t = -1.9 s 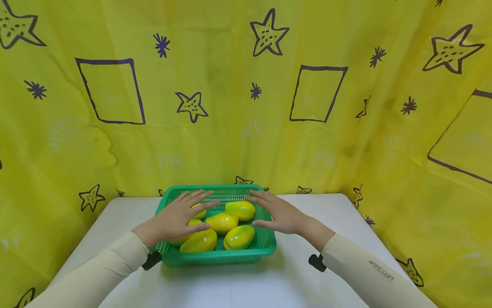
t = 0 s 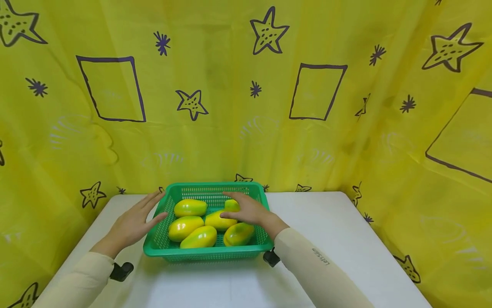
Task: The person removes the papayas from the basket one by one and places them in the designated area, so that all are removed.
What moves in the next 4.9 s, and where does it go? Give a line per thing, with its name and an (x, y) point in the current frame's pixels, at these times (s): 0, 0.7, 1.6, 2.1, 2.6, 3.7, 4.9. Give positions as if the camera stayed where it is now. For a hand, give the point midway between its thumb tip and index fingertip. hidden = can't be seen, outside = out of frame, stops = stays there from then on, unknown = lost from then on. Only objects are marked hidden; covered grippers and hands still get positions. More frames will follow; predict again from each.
left hand: (168, 204) (161, 206) (160, 211) (160, 211) (160, 214) stops
right hand: (224, 204) (226, 209) (225, 213) (225, 214) stops

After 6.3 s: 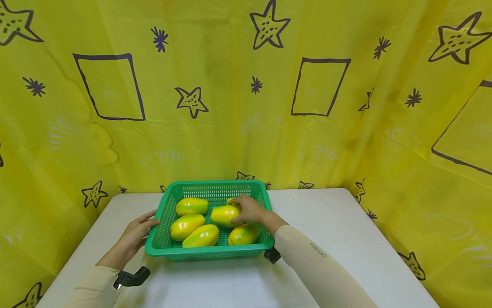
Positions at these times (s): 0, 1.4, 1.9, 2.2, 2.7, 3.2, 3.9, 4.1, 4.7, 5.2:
yellow-green papaya: (227, 216) (235, 208) (238, 204) (239, 203) (243, 197) (249, 191) (257, 186) (260, 186) (268, 184) (272, 184)
right hand: (233, 213) (241, 206) (244, 203) (245, 202) (249, 195) (255, 189) (265, 184) (268, 184) (276, 182) (279, 183)

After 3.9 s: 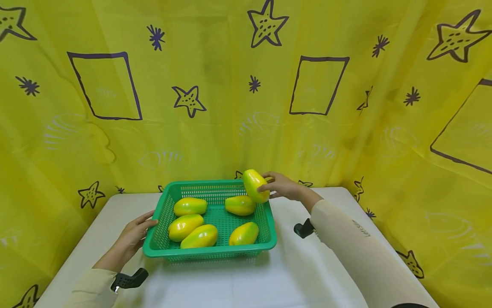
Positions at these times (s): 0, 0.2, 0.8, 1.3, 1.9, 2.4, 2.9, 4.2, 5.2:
yellow-green papaya: (256, 186) (259, 186) (267, 184) (271, 184) (274, 185) (277, 188) (278, 192) (282, 208) (283, 209)
right hand: (263, 184) (266, 184) (274, 182) (278, 182) (281, 184) (284, 186) (285, 191) (289, 204) (290, 206)

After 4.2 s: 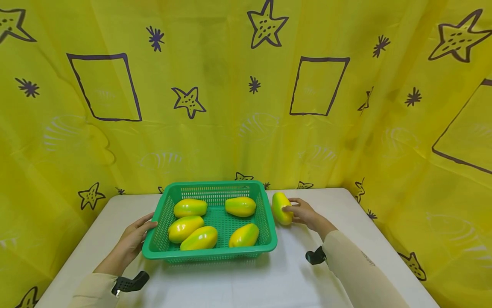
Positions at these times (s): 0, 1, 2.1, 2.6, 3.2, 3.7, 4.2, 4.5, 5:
right hand: (289, 206) (291, 207) (292, 206) (293, 206) (295, 204) (297, 201) (292, 190) (281, 184) (266, 180)

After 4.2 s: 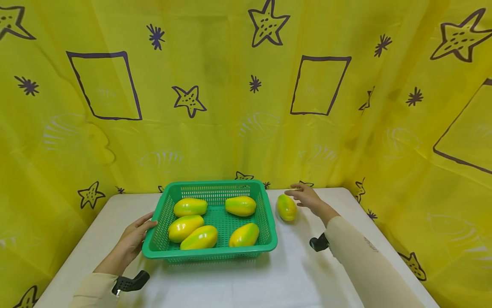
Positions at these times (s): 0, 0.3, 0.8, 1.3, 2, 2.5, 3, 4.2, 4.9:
right hand: (292, 190) (281, 184) (266, 180) (253, 181) (242, 187) (240, 193) (239, 196) (238, 202) (239, 205)

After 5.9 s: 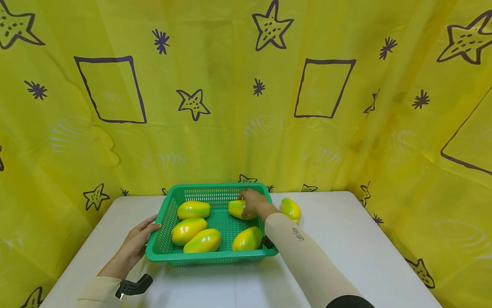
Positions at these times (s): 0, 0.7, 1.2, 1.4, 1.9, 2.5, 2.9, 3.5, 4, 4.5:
yellow-green papaya: (244, 209) (244, 210) (243, 208) (242, 207) (243, 203) (245, 196) (245, 192) (251, 190) (256, 189) (261, 186)
right hand: (243, 209) (243, 208) (242, 206) (241, 205) (242, 202) (246, 193) (248, 189) (255, 186) (262, 184) (267, 182)

